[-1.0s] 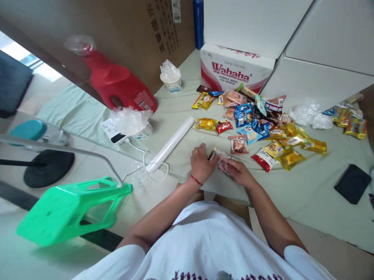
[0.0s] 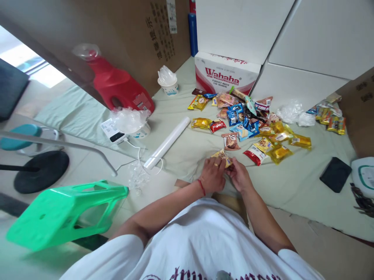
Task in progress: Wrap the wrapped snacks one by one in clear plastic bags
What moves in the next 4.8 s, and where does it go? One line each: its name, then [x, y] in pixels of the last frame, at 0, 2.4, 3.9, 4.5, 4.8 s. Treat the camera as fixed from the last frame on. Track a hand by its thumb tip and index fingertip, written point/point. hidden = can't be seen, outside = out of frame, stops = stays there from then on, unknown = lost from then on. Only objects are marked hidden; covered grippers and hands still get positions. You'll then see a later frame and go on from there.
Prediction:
snack bundle in clear plastic: [222, 159] [332, 106] stops
clear plastic bag: hidden [287, 114] [246, 157] [235, 161] [236, 159]
left hand: [223, 176]/[226, 160] [204, 164]/[207, 164] [233, 143]/[228, 149] [215, 143]/[214, 151] [208, 145]/[208, 151]
right hand: [231, 158]/[225, 160] [289, 113]/[292, 118] [266, 156]/[264, 158] [257, 157]/[256, 157] [268, 161]/[268, 161]

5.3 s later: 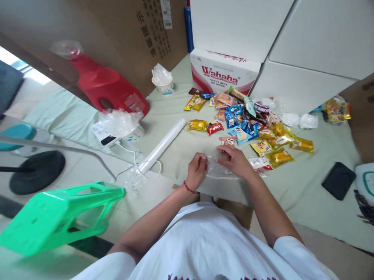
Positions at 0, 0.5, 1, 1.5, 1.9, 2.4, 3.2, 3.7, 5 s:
clear plastic bag: [222, 167] [218, 172] [215, 176] [214, 176] [215, 170] [209, 180] [227, 179] [220, 177] [207, 171]
left hand: [206, 155]/[206, 162] [206, 155]/[207, 161] [202, 151]/[205, 159] [206, 153]/[205, 161] [195, 152]/[193, 152] [186, 154]/[183, 147] [214, 161]/[208, 172] [195, 152]/[198, 165] [186, 163]/[179, 173]
right hand: [219, 158]/[217, 151] [218, 156]/[215, 158] [211, 158]/[209, 160] [209, 159]/[206, 160] [219, 192]/[214, 190] [233, 194]/[224, 190] [241, 184]/[248, 171] [243, 180]/[243, 182] [213, 146]/[206, 142]

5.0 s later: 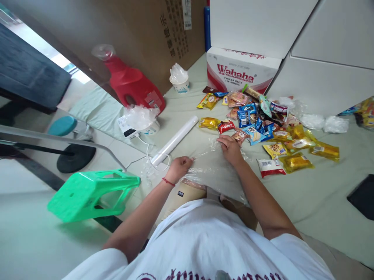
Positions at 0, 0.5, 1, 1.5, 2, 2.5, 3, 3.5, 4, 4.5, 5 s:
clear plastic bag: [215, 169] [221, 172] [225, 170] [226, 171] [224, 169] [221, 176] [218, 173] [219, 171] [220, 169] [217, 173] [216, 169]
brown snack packet: [240, 137] [240, 137] [236, 143] [238, 144] [237, 150] [214, 168] [214, 163] [210, 164] [210, 164] [210, 164] hidden
mint green snack packet: [265, 106] [265, 106] [265, 106] [265, 106] [265, 106] [265, 106] [265, 106] [265, 106] [251, 126] [224, 165] [222, 161]
left hand: [195, 159]/[188, 167] [217, 160]/[221, 158] [214, 154]/[219, 147] [218, 157]/[217, 144] [214, 153]/[217, 144] [211, 150]/[215, 143] [208, 148]/[212, 141] unknown
right hand: [222, 144]/[216, 140] [219, 142]/[215, 136] [240, 143]/[232, 137] [245, 143]/[238, 133] [242, 151]/[243, 146] [221, 171]/[219, 159] [217, 168]/[218, 156] [248, 131]/[249, 126] [260, 119]/[264, 115] [231, 168]/[238, 169] [234, 171]/[233, 170]

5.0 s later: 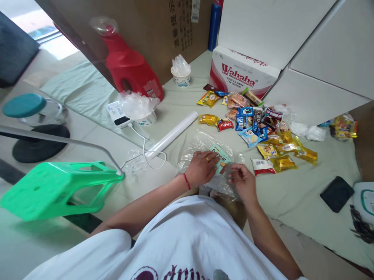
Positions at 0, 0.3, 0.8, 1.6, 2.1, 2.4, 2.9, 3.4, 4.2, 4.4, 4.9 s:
clear plastic bag: [215, 165] [217, 164] [215, 160] [211, 165] [211, 169] [209, 167] [209, 162] [217, 159] stops
left hand: [215, 168]/[222, 160] [211, 172]/[222, 158] [223, 172]/[226, 158] [210, 169]/[218, 167] [204, 164]/[218, 161] [185, 178]/[194, 168] [204, 177]/[208, 177] [217, 153]/[218, 152] [215, 153]/[220, 150] [218, 152]/[221, 152] [222, 154]/[224, 154]
right hand: [232, 168]/[231, 167] [231, 151]/[229, 150] [224, 142]/[229, 132] [220, 170]/[208, 165] [218, 171]/[208, 167] [220, 174]/[211, 166] [224, 173]/[209, 166] [229, 172]/[214, 167] [233, 158]/[237, 150] [237, 156]/[237, 156] [229, 151]/[227, 152]

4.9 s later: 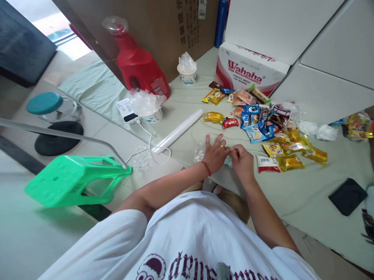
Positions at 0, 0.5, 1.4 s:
clear plastic bag: [224, 156] [215, 155] [219, 148]
mint green snack packet: [227, 159] [220, 154] [218, 146]
left hand: [226, 151]/[228, 152] [209, 155]/[204, 151] [217, 154]/[223, 153]
right hand: [233, 148]/[231, 150] [225, 159]/[221, 155] [219, 158]/[216, 146]

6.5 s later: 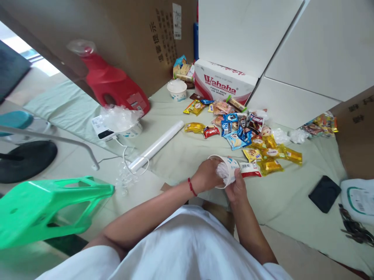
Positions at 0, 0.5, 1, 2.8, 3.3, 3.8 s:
white paper cup: [225, 171] [276, 194] [283, 199] hidden hidden hidden
crumpled wad of clear plastic: [223, 170] [247, 158] [279, 128] stops
white paper cup stuffed with plastic: [177, 89] [177, 89] [177, 89] [186, 94] [217, 154] [215, 155]
left hand: [225, 180]/[227, 170] [267, 160]/[261, 154] [283, 138]/[275, 124] [186, 102]/[188, 104] [208, 172]/[217, 166] [203, 166]/[208, 152]
right hand: [238, 167]/[229, 158] [302, 200]/[286, 187] [309, 205]/[292, 190] unknown

